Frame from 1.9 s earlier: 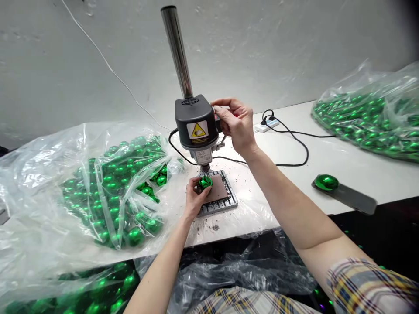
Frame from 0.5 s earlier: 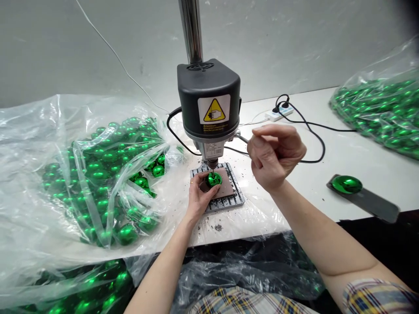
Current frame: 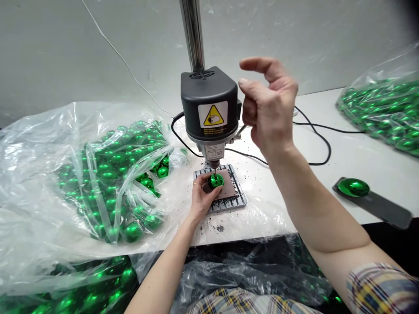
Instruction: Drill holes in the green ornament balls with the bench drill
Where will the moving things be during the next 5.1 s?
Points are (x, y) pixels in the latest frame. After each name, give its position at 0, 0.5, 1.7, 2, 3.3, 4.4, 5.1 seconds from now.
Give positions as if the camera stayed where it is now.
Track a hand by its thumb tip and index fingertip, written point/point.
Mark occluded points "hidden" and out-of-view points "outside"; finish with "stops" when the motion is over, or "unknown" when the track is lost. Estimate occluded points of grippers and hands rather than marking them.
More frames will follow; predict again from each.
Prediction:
green ornament ball: (216, 181) (209, 193) (223, 271) hidden hidden hidden hidden
green ornament ball: hidden hidden hidden hidden (199, 181) (214, 180) (219, 181)
left hand: (221, 186)/(213, 176) (215, 202)/(203, 190) (239, 282)/(223, 249) (237, 312)/(233, 300) (202, 180)/(193, 173) (218, 181)/(209, 172) (224, 185)/(214, 175)
right hand: (238, 77)/(244, 69) (235, 77)/(235, 69) (242, 84)/(259, 90) (238, 83)/(266, 90) (237, 77)/(234, 75) stops

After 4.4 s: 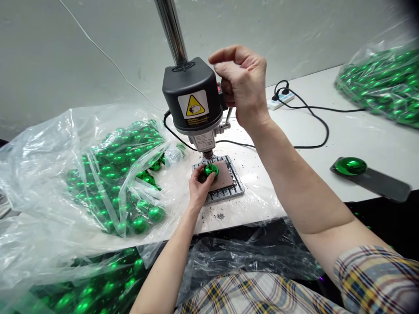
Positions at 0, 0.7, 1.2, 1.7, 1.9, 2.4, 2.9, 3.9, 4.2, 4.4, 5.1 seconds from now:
drill feed lever with red grip: (230, 113) (230, 112) (229, 122) (229, 129) (230, 131) (231, 131) (231, 132) (224, 122) (223, 121) stops
left hand: (214, 173)/(206, 165) (220, 176)/(211, 167) (221, 176)/(210, 168) (221, 176)/(210, 168) (221, 176)/(210, 168) (221, 176)/(210, 168) (220, 176)/(209, 168) (234, 265)/(225, 233) (234, 285)/(233, 267) (171, 162)/(174, 169) (140, 156)/(150, 153)
right hand: (216, 66)/(212, 65) (214, 65)/(211, 65) (216, 76)/(220, 79) (237, 110)/(232, 108) (239, 119)/(234, 117) (235, 125)/(229, 121) (233, 133)/(233, 125) (225, 91)/(218, 80) (223, 91)/(217, 81) (214, 85)/(218, 81) (212, 79)/(217, 80)

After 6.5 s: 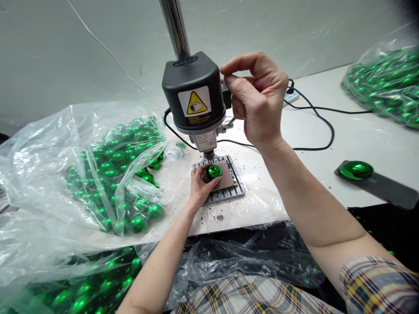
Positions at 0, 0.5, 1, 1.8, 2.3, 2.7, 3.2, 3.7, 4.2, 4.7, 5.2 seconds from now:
green ornament ball: (215, 173) (215, 172) (215, 172) (226, 218) hidden hidden hidden hidden hidden hidden hidden
green ornament ball: hidden hidden hidden hidden hidden hidden (154, 160) (146, 161) (193, 181) (206, 172) (212, 174)
drill feed lever with red grip: (234, 119) (235, 129) (237, 134) (233, 120) (229, 121) (226, 121) (230, 119) (231, 118) (232, 119) (237, 118) (237, 118)
left hand: (220, 178)/(211, 166) (222, 178)/(212, 167) (222, 178)/(212, 167) (235, 226)/(228, 208) (218, 256)/(228, 234) (174, 170)/(178, 176) (158, 168)/(156, 162) (139, 160)/(147, 160) (187, 174)/(196, 172) (214, 177)/(202, 166) (220, 180)/(211, 167)
right hand: (223, 73)/(223, 77) (234, 116)/(232, 116) (236, 144)/(240, 140) (223, 66)/(223, 73) (219, 70)/(223, 81) (218, 75)/(221, 77) (221, 82)/(222, 81) (221, 80)/(222, 80) (222, 68)/(221, 79) (226, 65)/(221, 77) (224, 74)/(221, 76)

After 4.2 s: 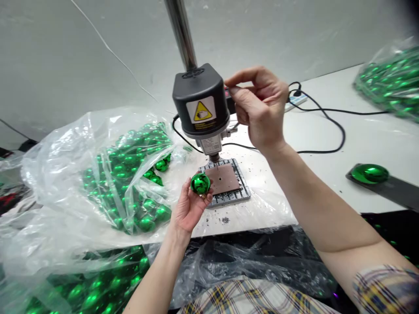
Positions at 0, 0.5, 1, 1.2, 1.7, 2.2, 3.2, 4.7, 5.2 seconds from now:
green ornament ball: (200, 183) (212, 175) (218, 177) (215, 176) (207, 176) (218, 173) (221, 175) (237, 254) hidden
left hand: (194, 176)/(203, 174) (220, 179)/(208, 169) (226, 182)/(218, 170) (223, 181)/(215, 170) (212, 178)/(205, 169) (223, 178)/(214, 166) (227, 179)/(217, 169) (237, 268)/(244, 255) (205, 221)/(206, 226)
right hand: (227, 79)/(226, 88) (231, 77)/(227, 87) (230, 84)/(227, 86) (230, 84)/(226, 87) (228, 83)/(228, 82) (225, 77)/(226, 76) (241, 111)/(236, 109) (230, 76)/(225, 67) (229, 81)/(223, 71)

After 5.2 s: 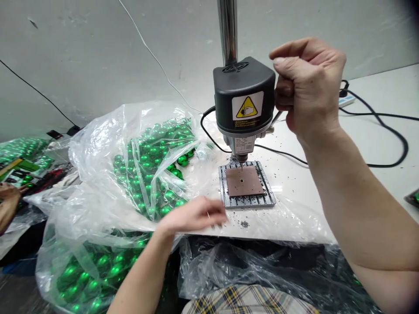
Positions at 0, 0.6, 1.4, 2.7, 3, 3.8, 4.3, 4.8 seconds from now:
green ornament ball: (183, 160) (186, 156) (235, 174) (237, 171) (240, 171) (245, 174) stops
drill feed lever with red grip: (278, 115) (277, 115) (281, 113) (279, 110) (280, 109) (280, 110) (281, 115) (286, 129)
left hand: (227, 220)/(227, 225) (190, 154)/(189, 152) (240, 179)/(231, 167) (241, 178)/(233, 165) (244, 178)/(235, 165) (249, 182)/(239, 169) stops
right hand: (276, 73)/(275, 60) (274, 72)/(273, 58) (273, 57)/(275, 57) (275, 56)/(272, 53) (274, 58)/(274, 54) (274, 59)/(272, 56) (275, 58)/(276, 59) (286, 97)/(281, 98)

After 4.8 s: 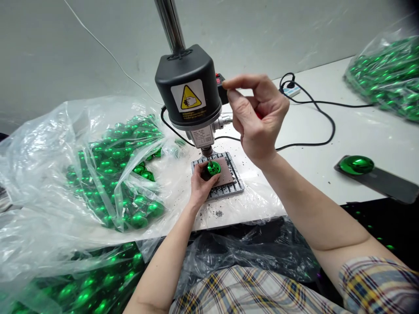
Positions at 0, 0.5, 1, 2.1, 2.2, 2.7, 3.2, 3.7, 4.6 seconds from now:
green ornament ball: hidden hidden hidden hidden hidden hidden (152, 165) (202, 171) (213, 169)
drill feed lever with red grip: (232, 121) (234, 127) (235, 130) (224, 118) (223, 119) (225, 118) (226, 116) (230, 115) (234, 116)
left hand: (220, 174)/(209, 164) (220, 175)/(209, 164) (220, 175)/(209, 164) (230, 230)/(233, 217) (229, 245)/(233, 233) (153, 179)/(152, 177) (144, 162)/(153, 154) (205, 173)/(196, 164) (219, 174)/(209, 164)
right hand: (225, 89)/(223, 91) (235, 131)/(233, 125) (233, 148)/(232, 142) (218, 78)/(218, 70) (215, 77)/(218, 71) (215, 76)/(218, 70) (218, 77)/(218, 72) (222, 59)/(217, 71) (223, 76)/(217, 77)

